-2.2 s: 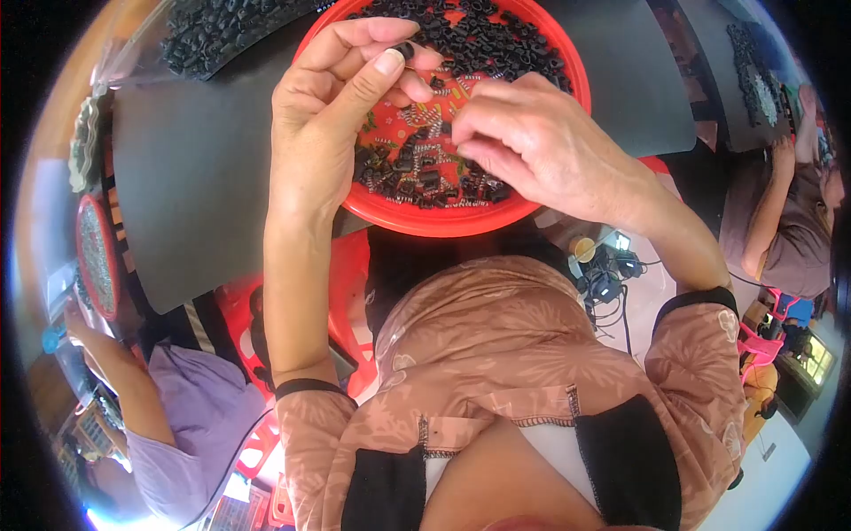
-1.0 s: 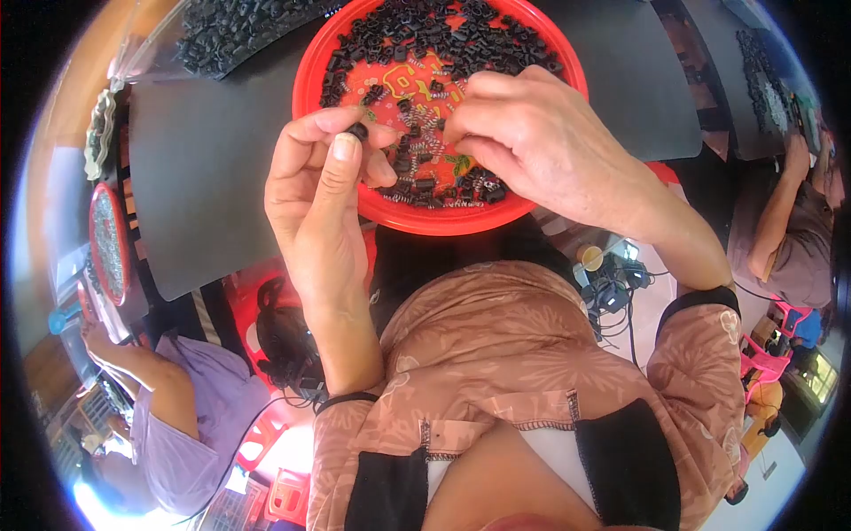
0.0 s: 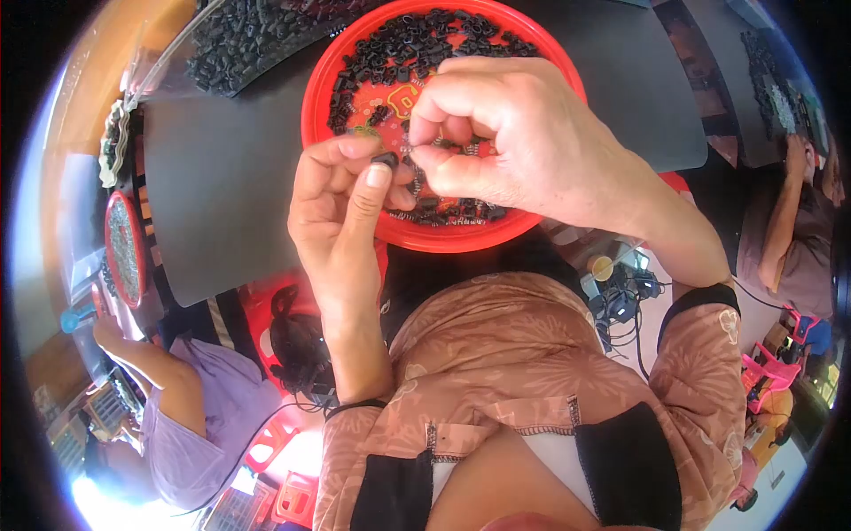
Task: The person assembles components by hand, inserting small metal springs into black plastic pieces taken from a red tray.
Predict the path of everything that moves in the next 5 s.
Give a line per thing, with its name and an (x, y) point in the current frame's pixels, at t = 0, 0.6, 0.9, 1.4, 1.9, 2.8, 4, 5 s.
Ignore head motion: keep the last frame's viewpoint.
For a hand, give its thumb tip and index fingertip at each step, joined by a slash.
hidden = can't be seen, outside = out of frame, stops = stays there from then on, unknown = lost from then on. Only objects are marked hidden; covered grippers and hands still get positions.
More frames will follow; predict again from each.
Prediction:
black plastic housing: (386, 161) (411, 167) (397, 164) (385, 157) (390, 153) (398, 143) (425, 145) (452, 158)
small black plastic insert: hidden hidden hidden hidden hidden hidden (433, 139) (461, 153)
left hand: (379, 162)/(371, 145) (407, 172)/(396, 164) (386, 168)/(383, 156) (372, 163)/(370, 152) (380, 155)/(381, 142) (374, 135)/(401, 125) (417, 145)/(433, 147) (446, 161)/(457, 165)
right hand: (436, 166)/(447, 144) (440, 186)/(448, 160) (442, 97)/(447, 88) (432, 78)/(438, 74) (413, 77)/(429, 69) (426, 137)/(387, 113) (447, 143)/(444, 148) (471, 164)/(471, 152)

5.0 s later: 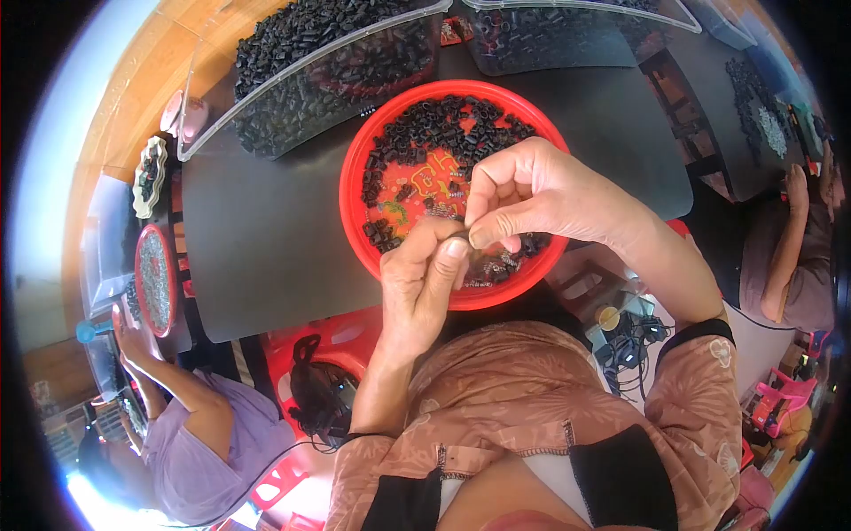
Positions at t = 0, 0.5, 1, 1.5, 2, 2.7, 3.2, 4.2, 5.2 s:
left hand: (456, 239)/(465, 241) outside (310, 124)/(330, 132) (356, 126)/(360, 139) (370, 125)/(367, 128) (388, 144)/(386, 119) (396, 142)/(404, 132) (408, 146)/(409, 141) (417, 154)/(407, 141)
right hand: (474, 243)/(474, 232) (491, 255)/(496, 243) (494, 205)/(499, 199) (438, 157)/(438, 142) (425, 156)/(428, 135) (429, 176)/(437, 167) (442, 147)/(443, 138) (423, 148)/(432, 147) (436, 142)/(436, 139)

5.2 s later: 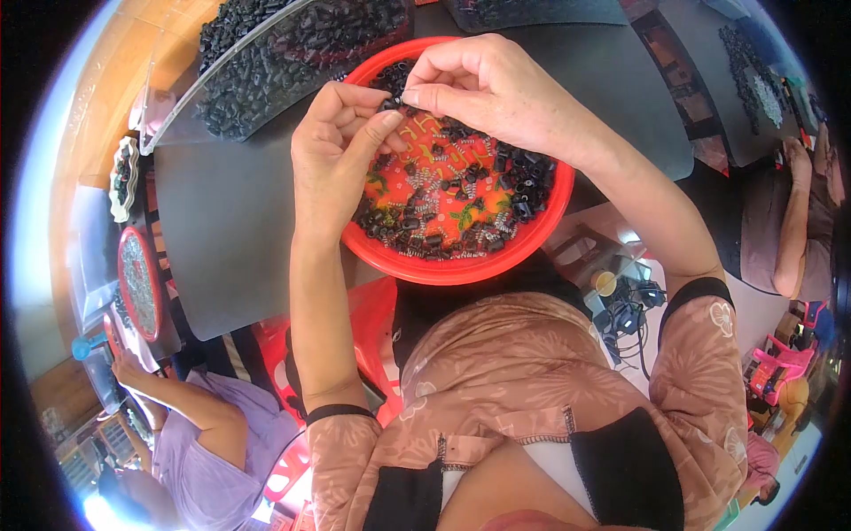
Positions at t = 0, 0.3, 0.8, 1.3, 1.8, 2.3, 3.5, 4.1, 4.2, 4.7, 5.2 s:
black plastic housing: (391, 104) (395, 112) (396, 125) (374, 101) (391, 106) (388, 107) (380, 105) (389, 105) (392, 105) stops
small black plastic insert: hidden hidden hidden hidden (403, 98) hidden (385, 93) (394, 97) (397, 99) stops
left hand: (395, 115)/(384, 101) (401, 121)/(393, 110) (400, 129)/(391, 116) (375, 108)/(381, 88) (385, 110)/(392, 96) (384, 106)/(392, 103) (378, 109)/(377, 98) (389, 105)/(386, 97) (391, 106)/(397, 110) (396, 109)/(405, 125) (394, 109)/(405, 122)
right hand: (416, 100)/(416, 97) (420, 106)/(424, 105) (416, 113)/(429, 117) (446, 145)/(455, 143) (411, 106)/(412, 96) (409, 111)/(404, 95) (400, 94)/(405, 90) (412, 104)/(404, 101) (414, 101)/(404, 101) (416, 99)/(415, 112) (411, 103)/(410, 104)

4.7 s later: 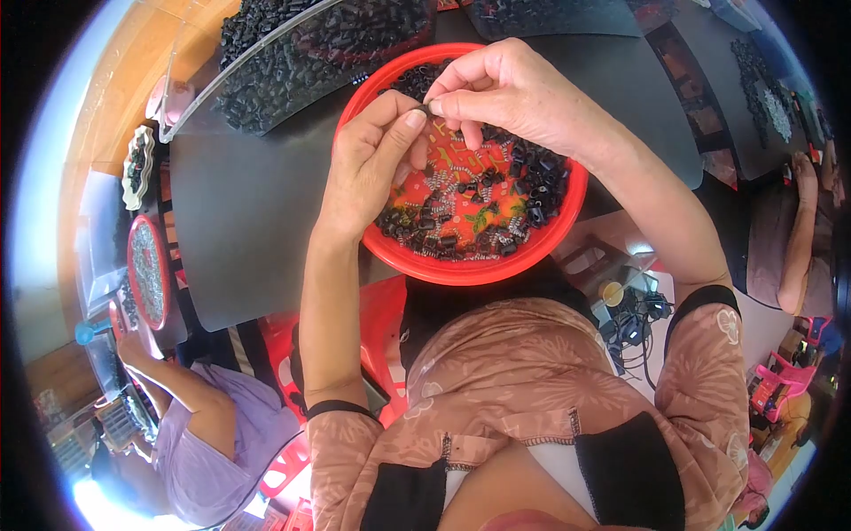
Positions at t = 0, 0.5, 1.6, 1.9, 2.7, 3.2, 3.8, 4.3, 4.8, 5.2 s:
black plastic housing: hidden hidden hidden hidden hidden (423, 87) (397, 75) (411, 84) (426, 95) (392, 75)
right hand: (439, 103)/(436, 116) (433, 107)/(432, 108) (529, 92)/(524, 96) (537, 95)/(533, 100) (472, 73)/(480, 68) (429, 91)/(416, 77) (461, 137)/(461, 129) (446, 72)/(431, 67) (440, 89)/(418, 64) (472, 134)/(476, 121)

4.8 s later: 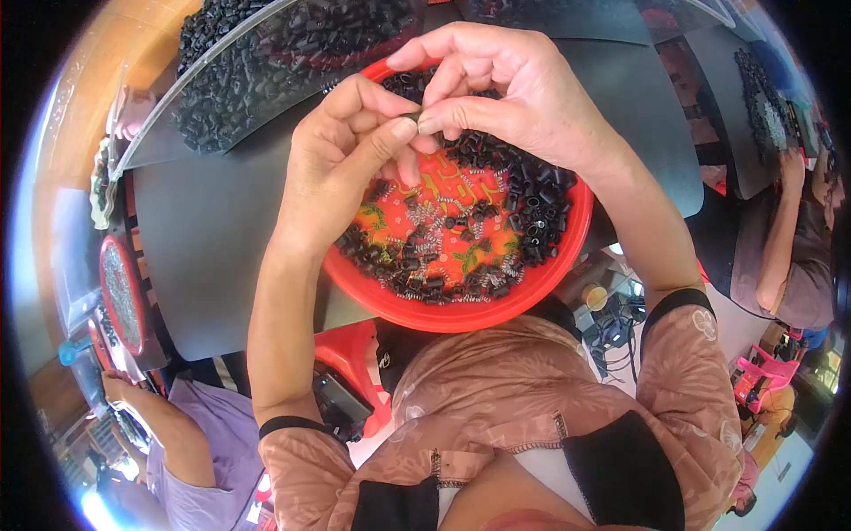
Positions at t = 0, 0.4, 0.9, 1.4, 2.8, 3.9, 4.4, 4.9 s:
black plastic housing: (412, 118) (369, 93) (401, 109) (407, 115) (415, 115) (402, 101) stops
small black plastic insert: hidden hidden (426, 107) (411, 113) (422, 109) (408, 95) stops
left hand: (407, 121)/(408, 110) (351, 90)/(369, 82) (390, 100)/(404, 106) (397, 109)/(410, 113) (408, 112)/(419, 130) (392, 96)/(407, 128) (403, 106)/(420, 134) (398, 105)/(418, 129)
right hand: (430, 112)/(403, 78) (466, 162)/(471, 146) (449, 122)/(459, 104) (432, 118)/(425, 100) (433, 110)/(423, 109) (415, 89)/(408, 102) (420, 86)/(410, 101) (423, 89)/(412, 103)

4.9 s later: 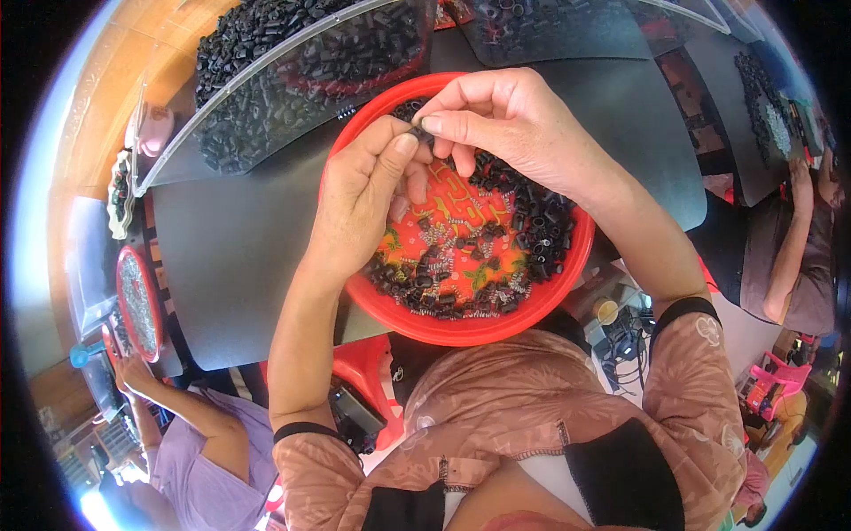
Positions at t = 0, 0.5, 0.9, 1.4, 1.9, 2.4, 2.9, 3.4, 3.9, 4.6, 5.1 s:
black plastic housing: (416, 134) (424, 139) (424, 141) (435, 161) hidden hidden hidden hidden hidden hidden hidden
small black plastic insert: (422, 129) (429, 135) (430, 137) (439, 158) hidden hidden hidden hidden hidden hidden hidden
black plastic housing: hidden hidden hidden hidden hidden hidden hidden (437, 142) (412, 131) (409, 131) (423, 146)
left hand: (409, 135)/(428, 156) (412, 141)/(422, 165) (419, 139)/(423, 161) (437, 162)/(432, 193) (76, 327)/(98, 259) (280, 82)/(273, 115) (406, 127)/(399, 135) (431, 144)/(417, 129) (412, 138)/(418, 121) (406, 139)/(415, 120) (419, 148)/(423, 135)
right hand: (431, 120)/(422, 133) (436, 136)/(432, 141) (438, 142)/(438, 144) (448, 166)/(448, 167) (462, 60)/(457, 71) (475, 144)/(472, 125) (470, 148)/(470, 127) (446, 160)/(437, 133) (454, 124)/(452, 116) stops

